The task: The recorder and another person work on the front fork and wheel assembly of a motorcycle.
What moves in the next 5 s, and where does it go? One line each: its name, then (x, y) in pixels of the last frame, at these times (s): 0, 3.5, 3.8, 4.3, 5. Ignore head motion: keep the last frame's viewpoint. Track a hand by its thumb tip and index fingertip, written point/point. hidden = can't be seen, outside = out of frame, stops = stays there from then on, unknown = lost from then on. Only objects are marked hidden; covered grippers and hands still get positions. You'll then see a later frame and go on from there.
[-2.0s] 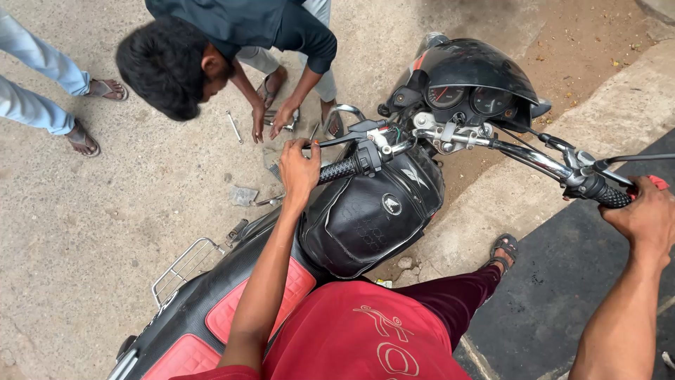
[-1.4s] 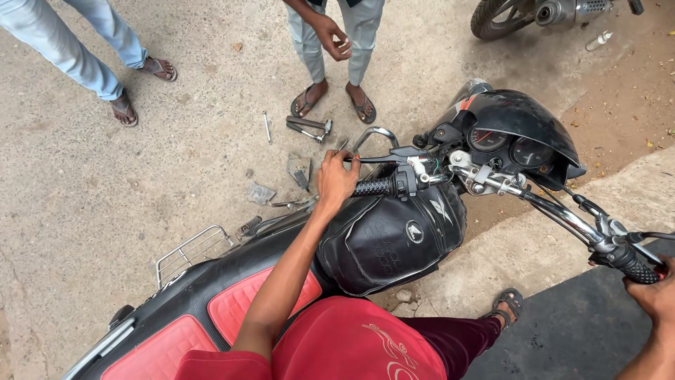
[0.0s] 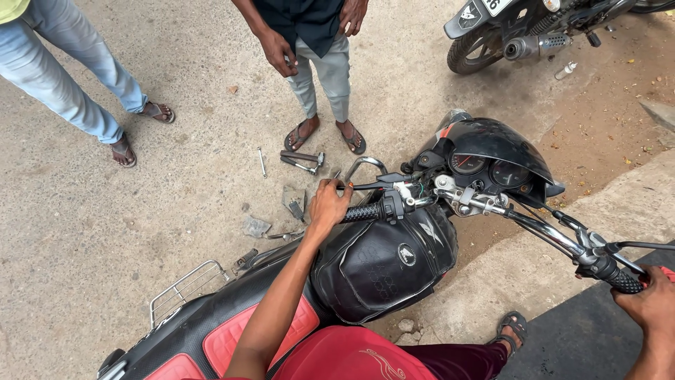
right hand: (615, 288)/(642, 272) (635, 300)/(620, 291) (624, 286)/(645, 279) (630, 293)/(660, 274) (633, 292)/(662, 276)

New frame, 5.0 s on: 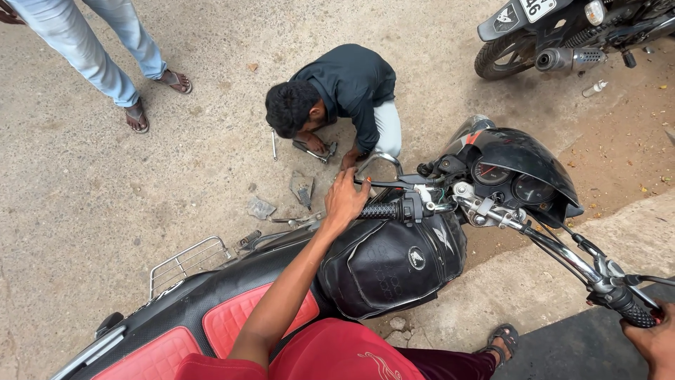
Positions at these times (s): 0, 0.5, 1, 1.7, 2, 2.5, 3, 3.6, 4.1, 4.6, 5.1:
red cloth rag: hidden hidden hidden hidden hidden hidden hidden hidden outside (673, 316) outside
right hand: (621, 318)/(652, 306) (627, 325)/(660, 313) (628, 325)/(658, 312) (627, 322)/(658, 309) (628, 322)/(661, 309) (631, 323)/(663, 309) (630, 323)/(658, 311) (629, 325)/(657, 311) (625, 324)/(651, 312) (621, 327)/(651, 308) (624, 314)/(666, 297)

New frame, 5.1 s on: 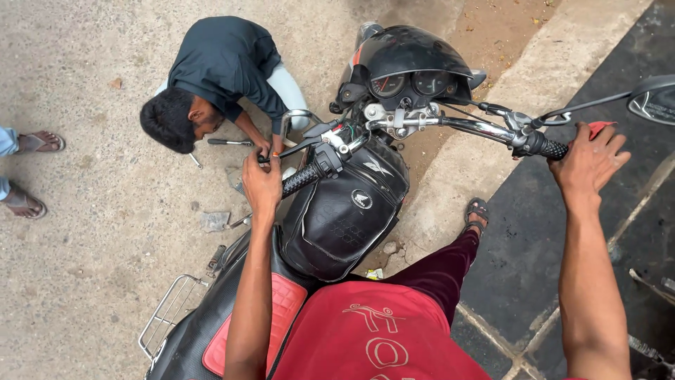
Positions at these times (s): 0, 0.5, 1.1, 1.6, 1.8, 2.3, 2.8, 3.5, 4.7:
red cloth rag: (599, 129) (386, 190) (378, 185) (371, 183) (356, 187) (356, 194) (324, 197) (458, 222) (364, 206)
left hand: (274, 154)/(261, 148) (267, 151)/(255, 145) (266, 149)/(254, 142) (262, 148)/(250, 141) (260, 146)/(249, 140) (250, 148)/(253, 128) (286, 176)/(324, 149) (313, 157)/(295, 146) (301, 151)/(286, 140)
right hand: (553, 164)/(577, 133) (416, 176)/(416, 161) (453, 174)/(405, 155) (463, 175)/(405, 150) (367, 204)/(376, 167) (359, 213)/(356, 193) (331, 221)/(332, 196) (464, 220)/(472, 221) (535, 158)/(587, 128)

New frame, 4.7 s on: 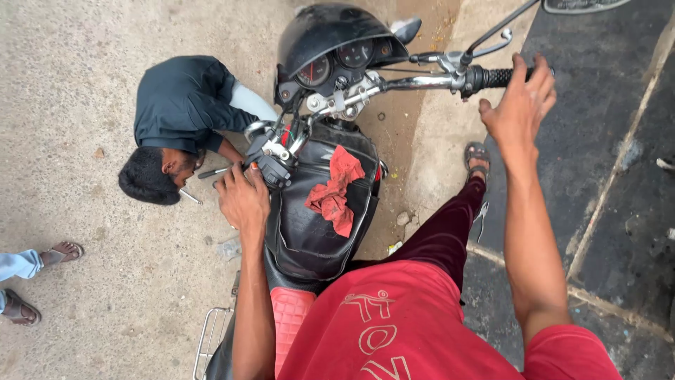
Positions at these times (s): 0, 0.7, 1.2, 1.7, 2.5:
right hand: (483, 100)/(521, 54) (486, 117)/(482, 79) (485, 109)/(486, 83) (494, 101)/(497, 78) (493, 108)/(501, 86)

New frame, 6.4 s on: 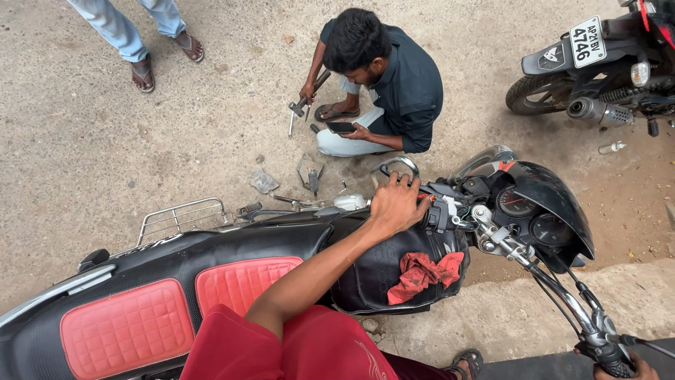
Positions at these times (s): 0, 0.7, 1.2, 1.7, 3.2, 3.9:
right hand: (595, 365)/(623, 344) (593, 369)/(629, 362) (593, 377)/(617, 369) stops

